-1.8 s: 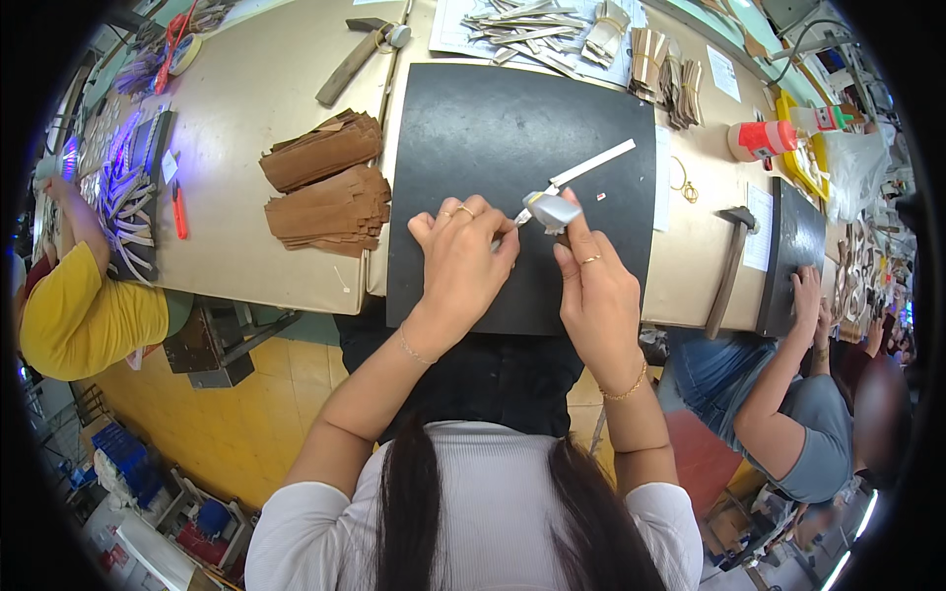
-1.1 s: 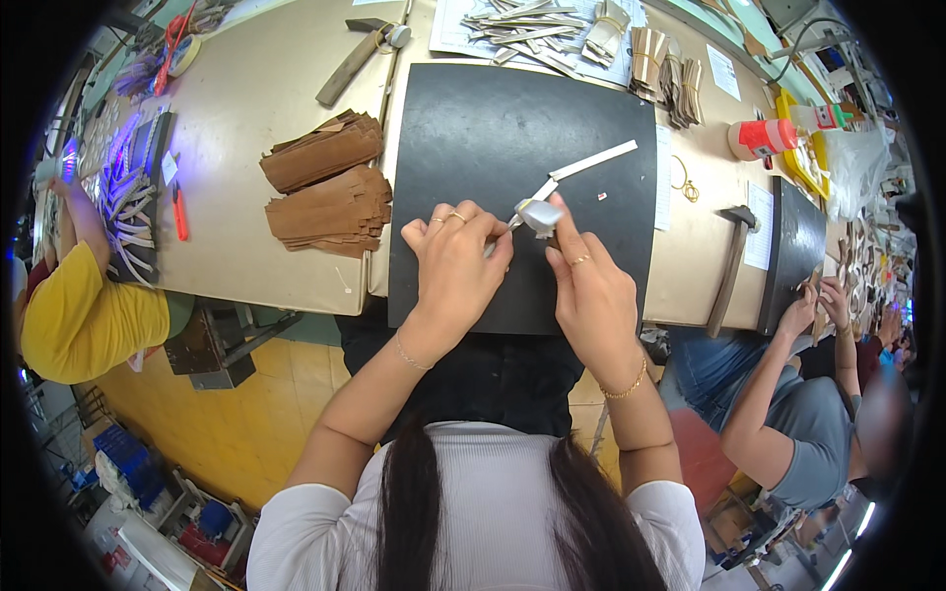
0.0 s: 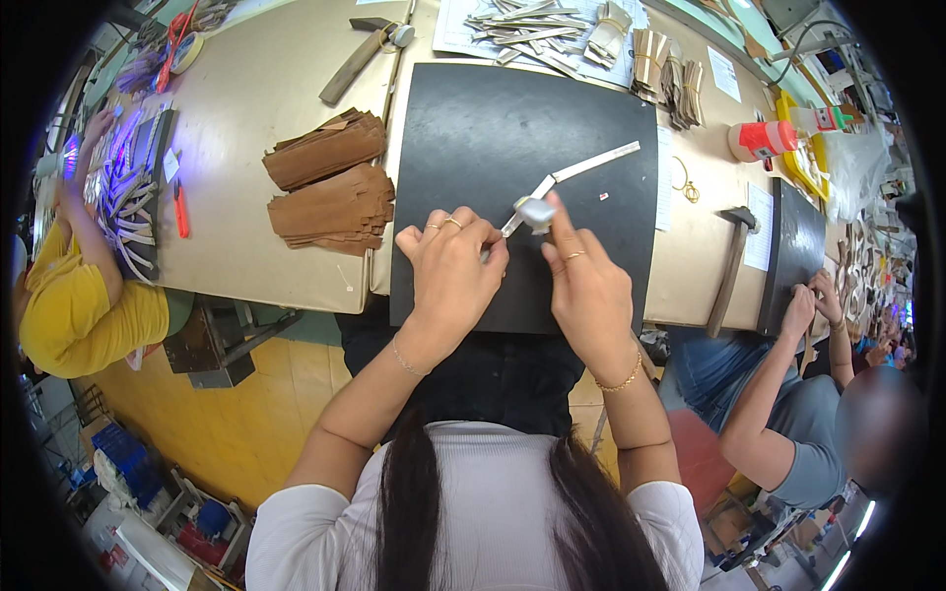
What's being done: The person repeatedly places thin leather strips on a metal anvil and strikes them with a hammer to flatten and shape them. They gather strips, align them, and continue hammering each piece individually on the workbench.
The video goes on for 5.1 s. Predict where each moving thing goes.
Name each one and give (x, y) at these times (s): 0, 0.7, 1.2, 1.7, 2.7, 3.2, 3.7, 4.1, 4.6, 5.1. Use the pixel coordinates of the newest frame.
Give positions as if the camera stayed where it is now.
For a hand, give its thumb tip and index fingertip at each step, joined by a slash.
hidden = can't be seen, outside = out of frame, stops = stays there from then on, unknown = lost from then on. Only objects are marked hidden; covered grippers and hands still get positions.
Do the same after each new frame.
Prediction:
silver-headed hammer with wooden handle: (538, 219) (559, 214) (541, 228) (523, 231) (506, 241) (512, 243) (496, 254) (548, 222) (573, 200) (578, 257)
thin folded cream leather strip: (519, 219) (525, 213) (532, 207) (532, 205) (528, 207) (522, 208) (525, 205) (517, 215) (539, 184) (529, 153)
thin folded cream leather strip: (597, 160) (597, 160) (597, 160) (597, 160) (597, 160) (597, 160) (597, 160) (597, 160) (597, 160) (627, 149)
left hand: (499, 242)/(492, 244) (507, 234)/(502, 231) (499, 237)/(492, 240) (492, 243)/(485, 244) (485, 253)/(478, 255) (480, 259)/(472, 259) (464, 271)/(459, 266) (479, 261)/(477, 248) (518, 211)/(513, 196) (604, 166)/(592, 141)
right hand: (547, 252)/(552, 195) (553, 246)/(562, 191) (542, 258)/(550, 202) (537, 263)/(534, 212) (525, 276)/(520, 217) (520, 278)/(519, 219) (517, 289)/(505, 232) (539, 259)/(546, 195) (575, 234)/(584, 183) (575, 283)/(586, 241)

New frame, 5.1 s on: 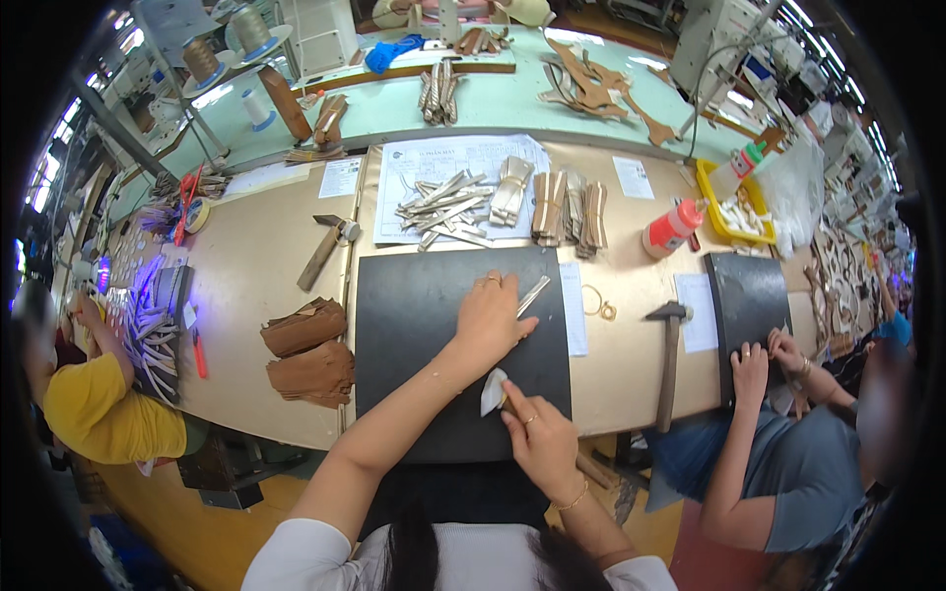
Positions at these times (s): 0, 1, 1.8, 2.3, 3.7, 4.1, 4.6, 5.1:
thin folded cream leather strip: (453, 318) (432, 269) (366, 208) (359, 197) hidden hidden hidden hidden
thin folded cream leather strip: (531, 295) (433, 268) (363, 205) (356, 193) hidden hidden hidden hidden
bunch of folded cream leather strips: (446, 208) (446, 208) (446, 208) (446, 208) (446, 208) (446, 208) (435, 207) (426, 205)
left hand: (524, 311)/(509, 293) (432, 269)/(434, 254) (362, 192)/(373, 184) (367, 184)/(371, 185) unknown
right hand: (509, 416)/(507, 381) (497, 369)/(490, 340) (480, 187)/(461, 178) (474, 191)/(468, 190) (501, 195)/(474, 162) (474, 264)/(448, 183) (468, 243)/(455, 188) (464, 229)/(464, 209)

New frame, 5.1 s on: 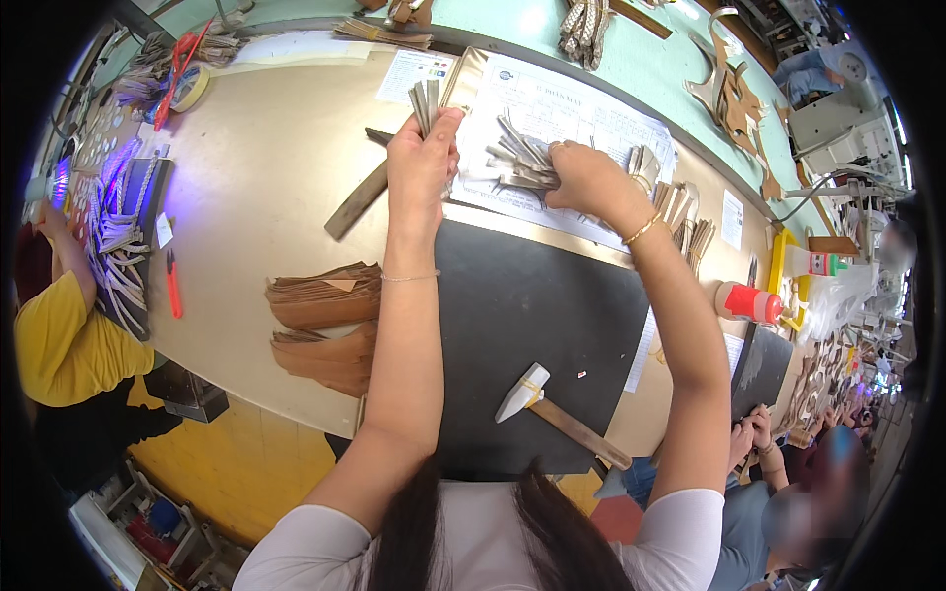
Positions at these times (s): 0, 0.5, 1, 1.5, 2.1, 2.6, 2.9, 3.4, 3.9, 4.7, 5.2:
bunch of folded cream leather strips: (526, 160) (524, 143) (490, 349) (480, 350) (505, 353) (461, 257) (431, 312) (447, 363) (464, 378) (475, 363) (482, 361)
thin folded cream leather strip: hidden hidden hidden hidden (511, 381) (497, 355) (489, 373) (504, 355) (499, 375) hidden hidden
left hand: (459, 110)/(457, 116) (415, 107)/(426, 108) (462, 240)/(538, 272) (504, 260)/(517, 285) (535, 257)/(523, 268) (491, 199)/(475, 240) (490, 296)/(471, 300) (488, 354)/(466, 350) (496, 390)/(487, 361) (495, 369)/(483, 357) (501, 366)/(492, 347)
right hand: (551, 196)/(558, 171) (543, 188)/(555, 163) (502, 330)/(476, 338) (495, 344)/(485, 335) (530, 380)/(512, 359) (565, 347)/(571, 332) (505, 373)/(525, 369) (509, 359)/(523, 360) (495, 384)/(502, 379) (475, 416)/(474, 418) (517, 474)/(533, 492)

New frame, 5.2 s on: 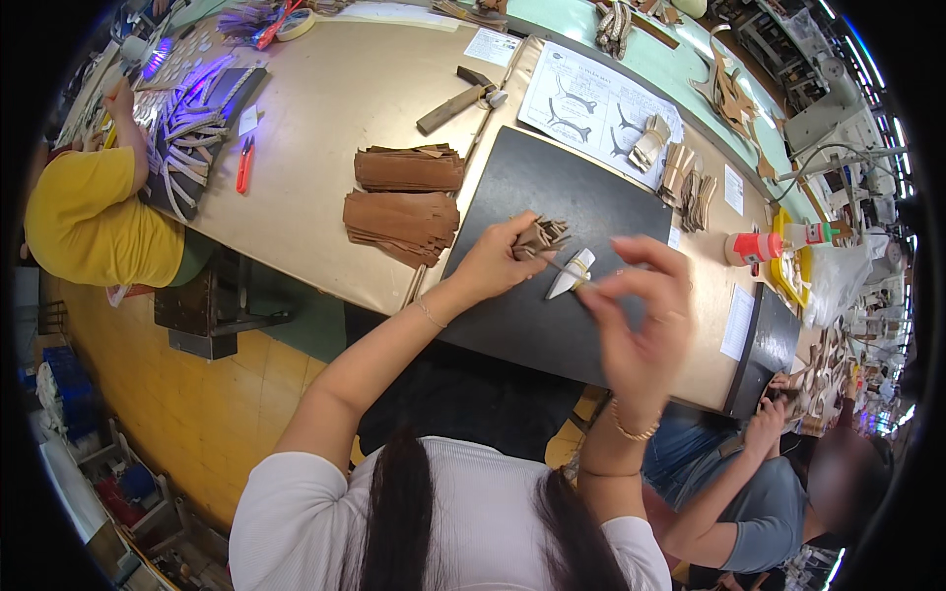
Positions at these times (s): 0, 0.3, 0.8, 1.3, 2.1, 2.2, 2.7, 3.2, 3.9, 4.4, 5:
bunch of folded cream leather strips: (537, 241) (524, 237) (529, 252) (524, 250) (517, 246) (518, 248) (540, 263) (545, 302) (501, 249) (520, 301) (537, 314)
yellow rubber band: (679, 267) (679, 267) (679, 267) (679, 267) (687, 257) (707, 251) (595, 276) (505, 409) (587, 271) (498, 402) (537, 319)
left hand: (550, 257)/(542, 239) (552, 246)/(551, 234) (559, 265)/(563, 252) (533, 282)/(539, 262) (549, 267)/(536, 269) (550, 269)/(538, 270) (571, 292)/(568, 281) (547, 352)/(547, 352) (542, 274)/(521, 256) (528, 342)/(530, 316) (520, 336)/(527, 273)
right hand: (585, 289)/(608, 279) (573, 316)/(589, 321) (540, 337)/(549, 330) (477, 318)/(491, 245) (684, 257)/(689, 261) (697, 251)/(700, 253) (597, 286)/(592, 254) (526, 459)/(489, 422) (711, 299)/(687, 254) (514, 483)/(481, 432) (517, 358)/(558, 274)

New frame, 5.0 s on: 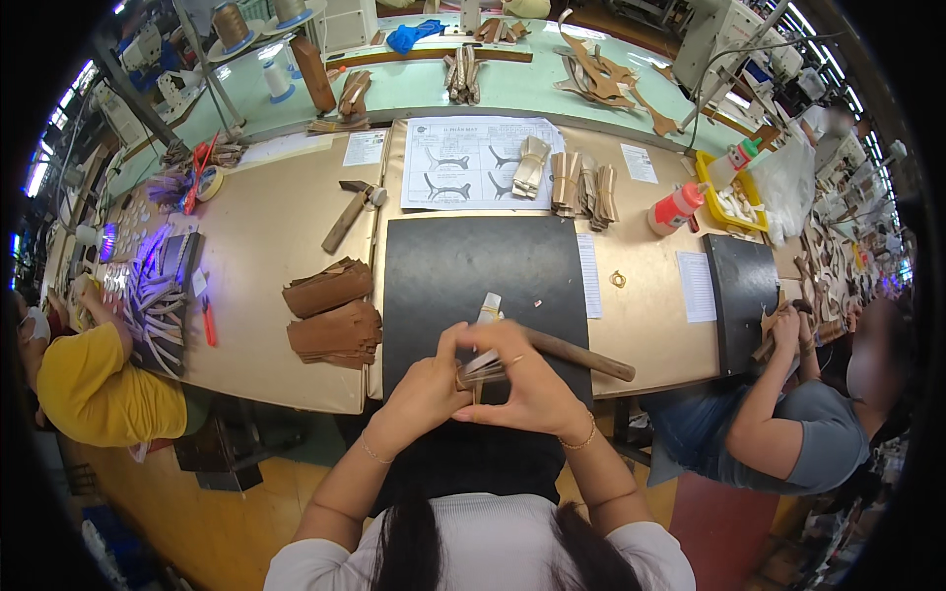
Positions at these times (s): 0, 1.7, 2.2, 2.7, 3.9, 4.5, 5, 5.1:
bunch of folded cream leather strips: (482, 369) (440, 173) stops
yellow rubber band: (476, 375) (443, 172) stops
bundle of tan strips with cream stripes: (531, 168) (539, 161) (545, 185) (533, 263) (437, 336) (411, 345) (402, 333) (413, 340)
yellow rubber band: hidden hidden (547, 178) (535, 260) (449, 340) (418, 344) (403, 338) (412, 341)
right hand: (456, 417)/(458, 336) (526, 165)/(545, 133) (543, 184)/(554, 149) (536, 262)/(555, 225) (446, 360)/(455, 310) outside (401, 462)/(391, 456) (438, 381)/(435, 370)

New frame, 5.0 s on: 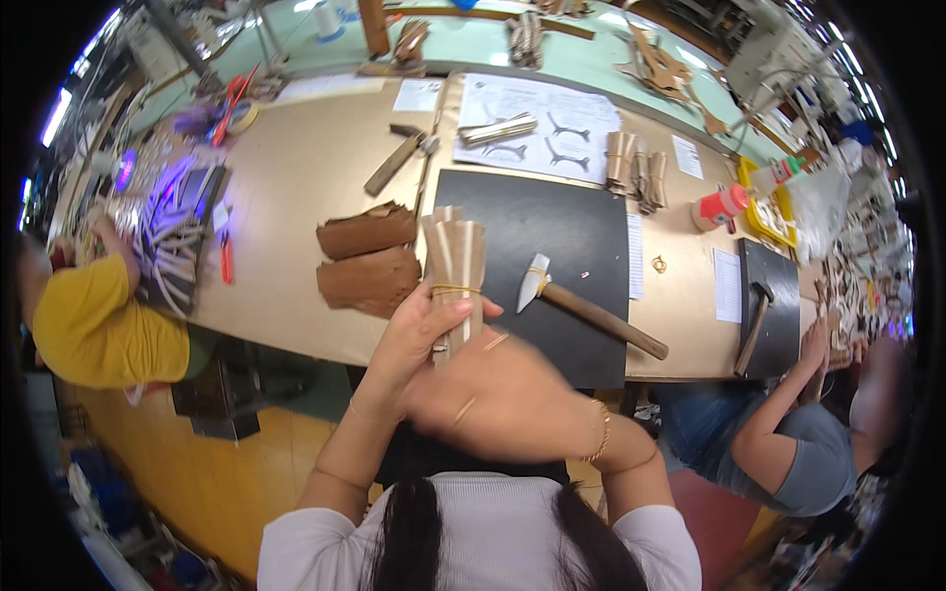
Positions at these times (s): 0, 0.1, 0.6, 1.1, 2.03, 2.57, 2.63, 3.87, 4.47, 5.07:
silver-headed hammer with wooden handle: (566, 300) (566, 300) (566, 300) (566, 300) (566, 300) (566, 300) (566, 300) (579, 298) (585, 304) (556, 315)
bundle of tan strips with cream stripes: (454, 284) (465, 294) (487, 306) (513, 358) (478, 277) (506, 260) (502, 253) (498, 207) (489, 210) (489, 210)
yellow rubber band: (454, 290) (462, 294) (497, 314) (632, 318) (635, 273) stops
single tan strip with cream stripe: hidden hidden hidden hidden hidden hidden hidden hidden (515, 278) (507, 306)
left hand: (466, 298)/(470, 279) (472, 304)/(475, 278) (494, 319)/(494, 283) (517, 376)/(518, 353) (495, 291)/(485, 255) (488, 254)/(457, 209) (469, 237)/(429, 191) (487, 232)/(488, 224) (501, 280)/(522, 249) (505, 309)/(507, 296)
right hand: (440, 423)/(431, 416) (489, 339)/(490, 326) (520, 328)/(525, 326) (705, 275)/(692, 282) (563, 305)/(568, 283) (509, 296)/(514, 261) (516, 286)/(521, 254) (580, 313)/(581, 303) (592, 320)/(586, 317) (567, 335)/(565, 308)

